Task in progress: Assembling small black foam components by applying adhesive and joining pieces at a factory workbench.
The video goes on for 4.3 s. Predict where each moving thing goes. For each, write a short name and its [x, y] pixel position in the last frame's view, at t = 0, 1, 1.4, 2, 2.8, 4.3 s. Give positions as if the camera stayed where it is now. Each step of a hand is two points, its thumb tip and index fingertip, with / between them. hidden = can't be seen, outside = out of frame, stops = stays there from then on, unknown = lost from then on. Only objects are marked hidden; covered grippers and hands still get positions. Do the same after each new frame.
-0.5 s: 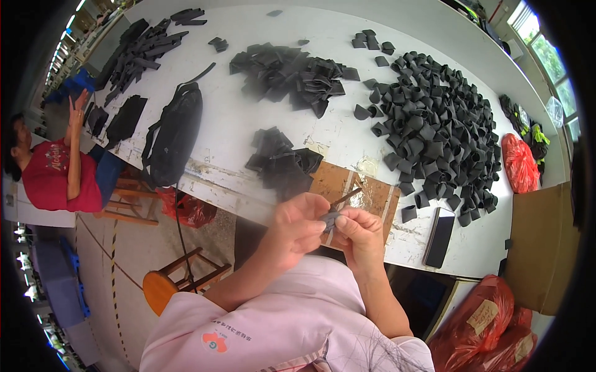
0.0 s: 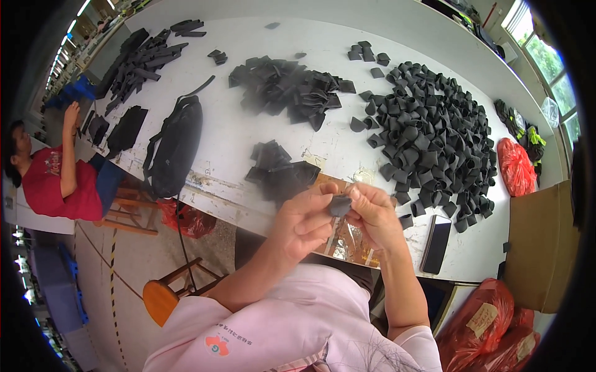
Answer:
black foam piece: [340, 206] [342, 206] [382, 194] [315, 236] [356, 167] [356, 167]
black foam piece: hidden hidden hidden hidden [313, 218] [350, 212]
left hand: [325, 204]/[338, 191] [327, 200]/[330, 194] [321, 191]/[318, 186] [274, 170]/[270, 169] [297, 207]/[302, 207] [328, 200]/[331, 190]
right hand: [357, 188]/[351, 205] [350, 216]/[355, 208] [387, 196]/[383, 199] [324, 236]/[324, 232] [319, 211]/[310, 216] [364, 198]/[357, 214]

